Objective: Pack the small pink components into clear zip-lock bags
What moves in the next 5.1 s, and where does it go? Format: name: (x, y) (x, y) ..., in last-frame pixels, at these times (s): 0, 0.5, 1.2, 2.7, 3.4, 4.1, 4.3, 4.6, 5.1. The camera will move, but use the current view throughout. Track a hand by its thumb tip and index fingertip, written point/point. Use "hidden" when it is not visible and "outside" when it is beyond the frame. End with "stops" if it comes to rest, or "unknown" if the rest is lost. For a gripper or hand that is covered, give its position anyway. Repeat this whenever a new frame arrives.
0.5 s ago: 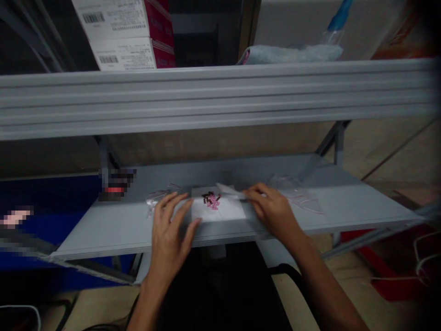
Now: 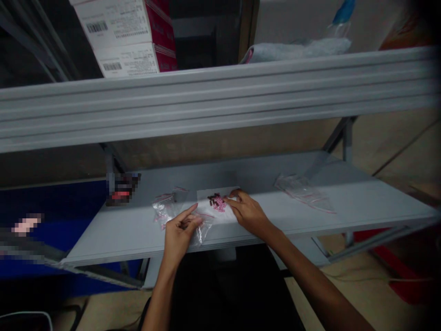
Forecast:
clear zip-lock bag: (203, 227) (206, 227) (208, 228) (205, 224) (216, 227) (211, 229) stops
left hand: (200, 216)/(197, 203) (207, 221)/(204, 207) (209, 220)/(206, 208) (204, 217)/(201, 207) (211, 221)/(209, 210) stops
right hand: (232, 204)/(222, 198) (232, 202)/(230, 202) (230, 203)/(222, 199) (233, 203)/(226, 199) (220, 216)/(218, 217) (232, 205)/(222, 199) (232, 203)/(225, 200) (233, 200)/(229, 202) (218, 221)/(212, 214)

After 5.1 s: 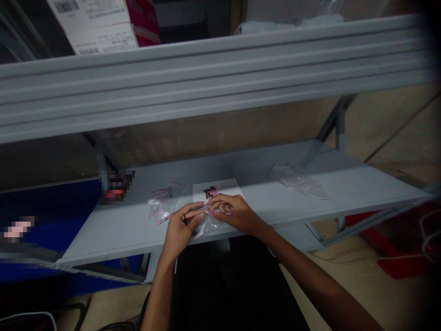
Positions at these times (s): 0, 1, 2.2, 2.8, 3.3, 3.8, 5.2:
clear zip-lock bag: (207, 222) (209, 218) (202, 211) (205, 213) (203, 205) (204, 204) (209, 198)
left hand: (206, 215)/(204, 204) (207, 214)/(204, 202) (198, 208)/(196, 203) (203, 210)/(200, 200) (210, 224)/(200, 201) (207, 223)/(203, 215) (201, 217)/(196, 205)
right hand: (213, 215)/(207, 207) (215, 209)/(214, 209) (220, 203)/(216, 203) (216, 207)/(210, 191) (219, 196)/(220, 185) (210, 205)/(210, 205) (215, 200)/(215, 202)

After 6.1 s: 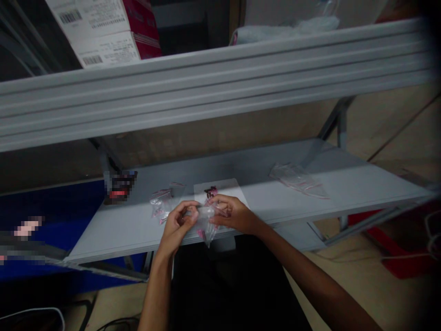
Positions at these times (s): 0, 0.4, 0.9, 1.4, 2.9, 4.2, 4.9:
clear zip-lock bag: (208, 223) (210, 224) (209, 227) (206, 227) (164, 207) stops
left hand: (198, 213)/(199, 205) (202, 212)/(201, 213) (206, 214)/(205, 214) (202, 213)/(201, 214) (151, 204)/(146, 200) (190, 211)/(184, 202) (192, 212)/(191, 206)
right hand: (211, 222)/(207, 208) (210, 209)/(212, 214) (207, 212)/(209, 216) (208, 211)/(209, 214) (274, 173)/(272, 163) (223, 197)/(219, 198) (215, 187)/(213, 190)

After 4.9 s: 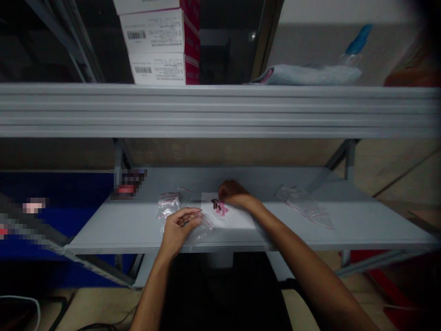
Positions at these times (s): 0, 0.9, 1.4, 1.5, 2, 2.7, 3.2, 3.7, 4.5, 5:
clear zip-lock bag: (200, 228) (206, 233) (203, 233) (204, 232) (206, 235) (207, 233) (208, 234) stops
left hand: (202, 219)/(201, 213) (204, 220)/(202, 215) (203, 218)/(202, 213) (204, 219)/(202, 212) (206, 221)/(203, 212) (207, 219)/(204, 212) (212, 223)/(210, 214) stops
right hand: (223, 198)/(221, 200) (209, 216)/(207, 217) (229, 197)/(220, 199) (227, 198)/(221, 200) (214, 218)/(212, 218) (232, 211)/(228, 210) (218, 225)/(216, 226) (230, 213)/(228, 210) (233, 207)/(227, 206) (228, 212)/(225, 210)

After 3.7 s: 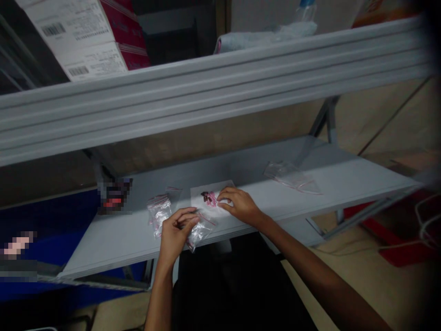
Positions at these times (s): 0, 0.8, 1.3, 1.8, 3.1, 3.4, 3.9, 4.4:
left hand: (199, 220)/(196, 211) (200, 220)/(198, 211) (201, 220)/(199, 211) (191, 215)/(187, 208) (197, 218)/(195, 212) (199, 222)/(200, 222) (196, 219)/(196, 220) (194, 217)/(193, 218)
right hand: (219, 206)/(217, 203) (219, 200)/(214, 200) (216, 206)/(212, 205) (216, 206)/(211, 205) (208, 218)/(203, 208) (205, 222)/(204, 223) (203, 219)/(205, 220) (206, 215)/(208, 217)

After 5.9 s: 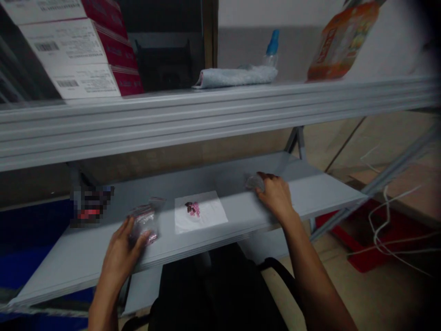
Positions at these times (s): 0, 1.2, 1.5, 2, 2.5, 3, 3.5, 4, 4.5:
clear zip-lock bag: (254, 183) (178, 241) (170, 230) (166, 241) (167, 237) (164, 233) (169, 235) (179, 238) (176, 239)
left hand: (146, 231)/(135, 215) (178, 237)/(176, 225) (170, 230)/(170, 223) (169, 237)/(167, 224) (168, 233)/(167, 221) (164, 230)/(161, 218) (167, 231)/(161, 217) (176, 236)/(173, 222) (175, 235)/(172, 221)
right hand: (258, 186)/(258, 174) (195, 232)/(185, 224) (190, 212)/(187, 211) (187, 207)/(182, 207) (177, 208)/(173, 206) (184, 213)/(177, 208) (198, 217)/(198, 218) (187, 219)/(181, 221) (196, 201)/(192, 203)

